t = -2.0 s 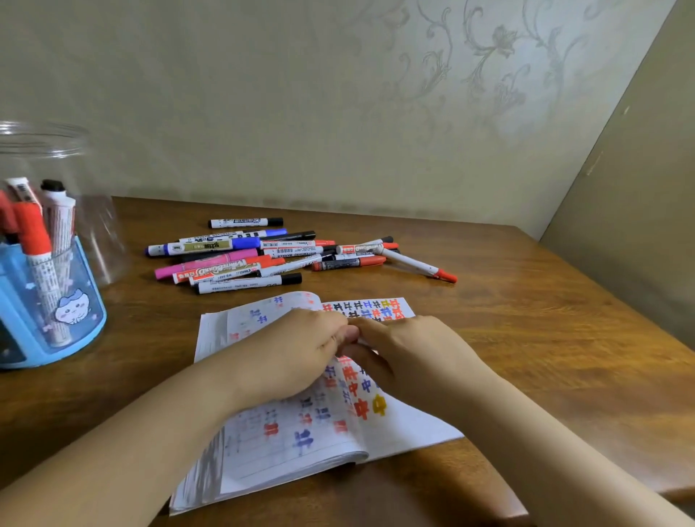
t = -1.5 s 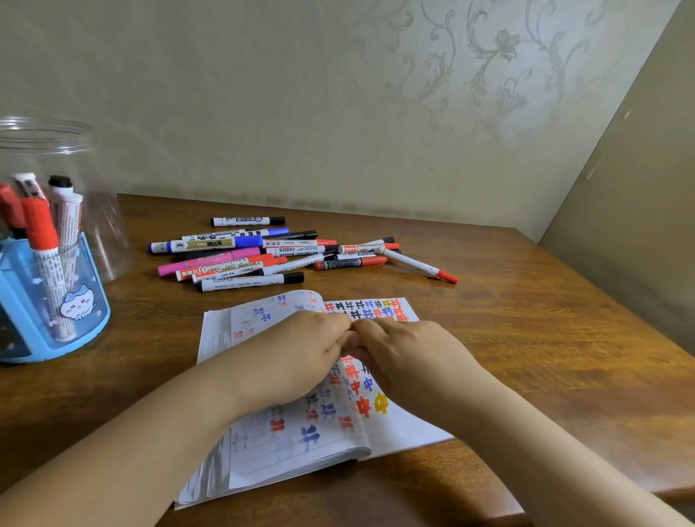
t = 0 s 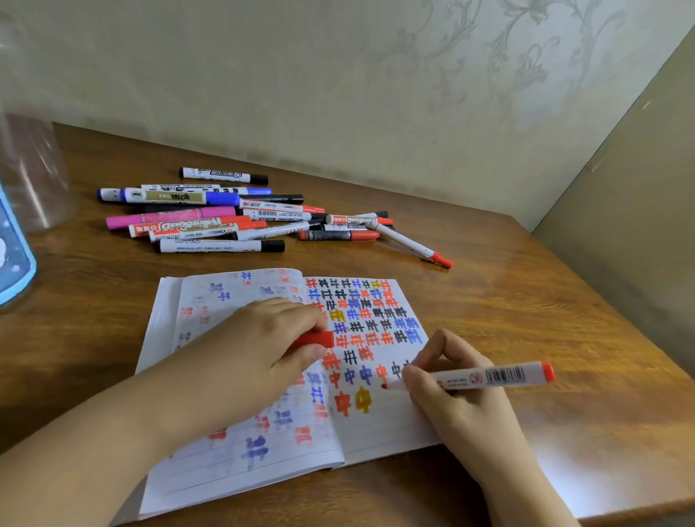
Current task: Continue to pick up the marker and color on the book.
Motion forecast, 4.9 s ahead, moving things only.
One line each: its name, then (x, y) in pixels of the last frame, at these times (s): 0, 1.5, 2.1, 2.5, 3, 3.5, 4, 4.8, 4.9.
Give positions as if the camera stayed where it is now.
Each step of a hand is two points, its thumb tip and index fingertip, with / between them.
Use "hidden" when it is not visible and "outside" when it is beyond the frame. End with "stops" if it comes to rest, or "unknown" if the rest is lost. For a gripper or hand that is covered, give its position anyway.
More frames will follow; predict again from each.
white marker with red end: (476, 377) (471, 378) (481, 335) (428, 279) (346, 267) (204, 233) outside outside outside
red marker cap: (315, 340) (314, 341) (314, 318) (296, 305) (248, 304) (116, 265) outside outside outside
left hand: (339, 343)/(343, 334) (338, 345)/(341, 336) (341, 323)/(352, 313) (322, 307)/(330, 299) (259, 303)/(271, 303) (130, 255)/(132, 239) outside outside outside
right hand: (400, 368)/(421, 384) (397, 368)/(424, 385) (404, 326)/(418, 339) (360, 273)/(368, 294) (242, 250)/(263, 300) (171, 262)/(192, 299) outside outside outside

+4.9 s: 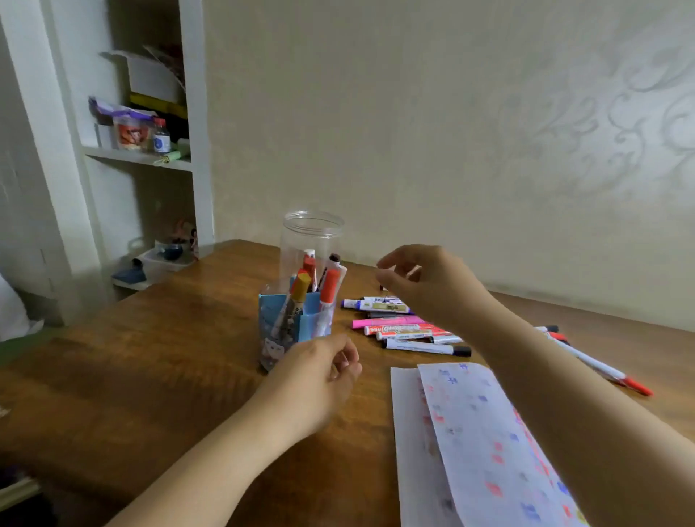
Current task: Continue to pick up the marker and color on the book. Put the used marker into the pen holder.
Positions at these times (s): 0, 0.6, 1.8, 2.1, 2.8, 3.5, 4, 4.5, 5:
white barcode marker with black end: (426, 348) (437, 347) (544, 424) (533, 409) (508, 379) outside outside outside outside
black marker cap: (462, 351) (463, 350) hidden hidden (565, 448) (588, 472) (594, 467) stops
left hand: (365, 354)/(365, 351) (430, 348)/(433, 342) (551, 419)/(537, 426) (536, 414)/(521, 423) (507, 378)/(504, 384) (607, 477)/(618, 481) (602, 496)/(605, 500) (594, 496)/(602, 499) (592, 493)/(602, 498)
right hand: (374, 269)/(373, 268) (455, 346)/(444, 337) (536, 426)/(519, 407) (524, 424)/(523, 417) (546, 447)/(528, 396) (653, 482)/(674, 497) (654, 496)/outside (648, 501)/outside (648, 504)/outside

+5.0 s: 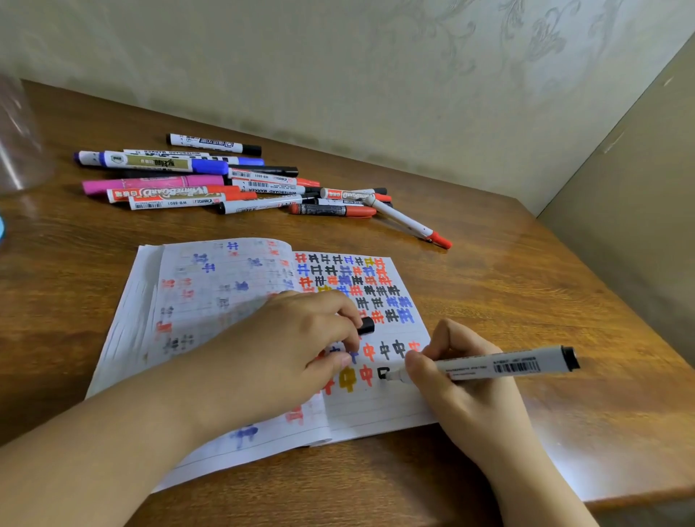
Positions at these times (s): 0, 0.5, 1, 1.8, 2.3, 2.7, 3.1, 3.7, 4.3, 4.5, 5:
white barcode marker with black end: (483, 366) (488, 365) (514, 337) (396, 264) (363, 256) (334, 250) (296, 240) (87, 238) outside outside outside
black marker cap: (365, 326) (365, 325) (354, 320) (211, 262) (168, 253) (192, 290) (164, 288) (10, 222) outside outside outside
left hand: (357, 354)/(368, 356) (360, 348)/(373, 336) (367, 319)/(369, 305) (222, 260)/(251, 242) (189, 262)/(195, 249) (186, 302)/(227, 291) (176, 277)/(199, 302) (1, 217)/(14, 236) outside outside (212, 194)/(219, 196)
right hand: (404, 356)/(439, 379) (410, 360)/(443, 383) (432, 308)/(465, 342) (291, 245)/(314, 274) (228, 217)/(269, 260) (220, 239)/(249, 278) (170, 214)/(207, 276) (9, 232)/(19, 202) outside outside (287, 188)/(285, 181)

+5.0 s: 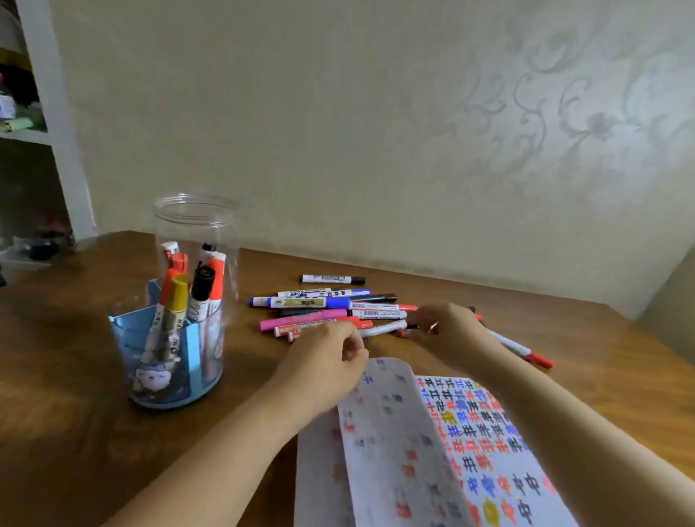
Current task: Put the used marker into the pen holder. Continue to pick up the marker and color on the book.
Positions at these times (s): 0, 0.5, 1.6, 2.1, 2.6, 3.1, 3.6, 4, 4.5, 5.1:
black whiteboard marker with bold lettering: (382, 328) (368, 336) (416, 431) (413, 423) (410, 416) (409, 412) (407, 409) (391, 394) (373, 376) (389, 373)
black marker cap: hidden hidden hidden hidden (448, 419) hidden hidden hidden (445, 356) (431, 371)
left hand: (368, 341)/(371, 341) (359, 341)/(362, 335) (420, 420)/(418, 412) (430, 418)/(417, 425) (421, 415)/(411, 403) (421, 422)/(407, 447) (432, 418)/(426, 398) (426, 419)/(408, 434) (389, 371)/(389, 372) (398, 365)/(405, 349)
right hand: (408, 324)/(403, 317) (383, 328)/(371, 320) (415, 443)/(405, 423) (403, 435)/(412, 430) (415, 420)/(419, 409) (410, 423)/(406, 426) (413, 407)/(409, 397) (417, 443)/(421, 439) (435, 360)/(430, 347) (443, 362)/(429, 330)

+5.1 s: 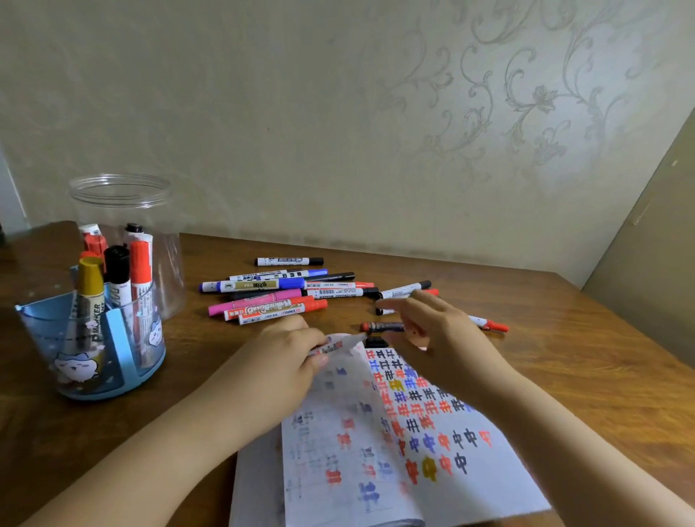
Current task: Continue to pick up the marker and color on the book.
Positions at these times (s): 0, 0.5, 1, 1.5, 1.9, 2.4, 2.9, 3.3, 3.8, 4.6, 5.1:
black whiteboard marker with bold lettering: (328, 346) (526, 435) (567, 452) (563, 454) (570, 454) (567, 453) (581, 445) (485, 324) (483, 322) (413, 328) (394, 319)
black marker cap: (377, 343) (377, 343) (377, 343) (377, 343) (377, 343) (377, 343) (377, 343) (380, 342) (364, 330) (281, 342) (294, 359)
left hand: (336, 337)/(346, 322) (436, 385)/(440, 367) (422, 421)/(432, 429) (424, 430)/(427, 434) (422, 425)/(428, 428) (419, 418)/(431, 420) (406, 397)/(417, 385) (393, 330)/(388, 317) (377, 333)/(382, 325) (276, 349)/(297, 343) (288, 373)/(305, 353)
right hand: (383, 332)/(370, 302) (477, 427)/(490, 418) (479, 427)/(510, 449) (481, 433)/(524, 463) (493, 438)/(528, 461) (486, 431)/(525, 460) (490, 410)/(524, 435) (439, 316)/(443, 331) (436, 310)/(445, 323) (343, 319)/(352, 336) (318, 313)/(343, 345)

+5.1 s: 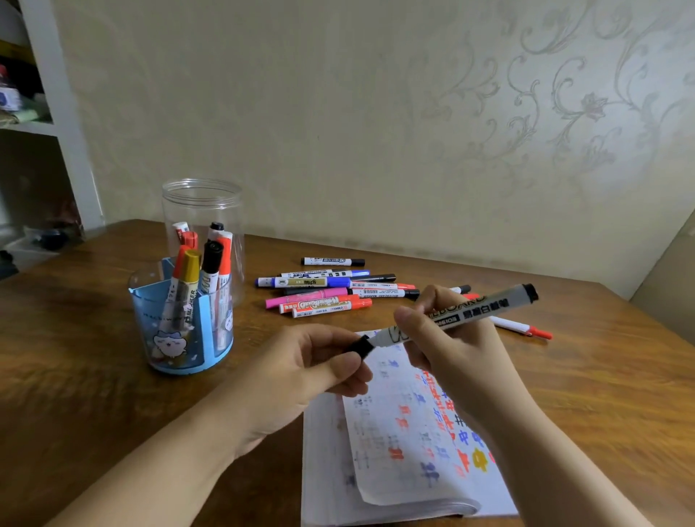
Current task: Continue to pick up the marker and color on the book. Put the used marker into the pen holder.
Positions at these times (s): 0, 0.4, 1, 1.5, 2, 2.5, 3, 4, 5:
black whiteboard marker with bold lettering: (451, 316) (436, 320) (385, 322) (248, 340) (177, 265) (194, 305) stops
black marker cap: (359, 348) (358, 364) (321, 366) (210, 335) (188, 219) (202, 262) stops
red-labelled whiteboard marker: (315, 304) (315, 304) (315, 304) (315, 304) (315, 304) (315, 304) (304, 304) hidden (414, 342)
left hand: (360, 358)/(373, 342) (373, 361)/(382, 354) (342, 359)/(352, 362) (214, 348)/(215, 318) (85, 352)/(87, 340) (285, 341)/(285, 338) (347, 303)/(346, 296) (459, 388)/(443, 410) (427, 334)/(427, 324)
right hand: (389, 306)/(414, 334) (386, 312)/(413, 338) (335, 315)/(355, 346) (215, 342)/(213, 327) (146, 246)/(177, 252) (313, 263)/(315, 252) (394, 312)/(387, 306) (451, 394)/(453, 391) (468, 323)/(456, 292)

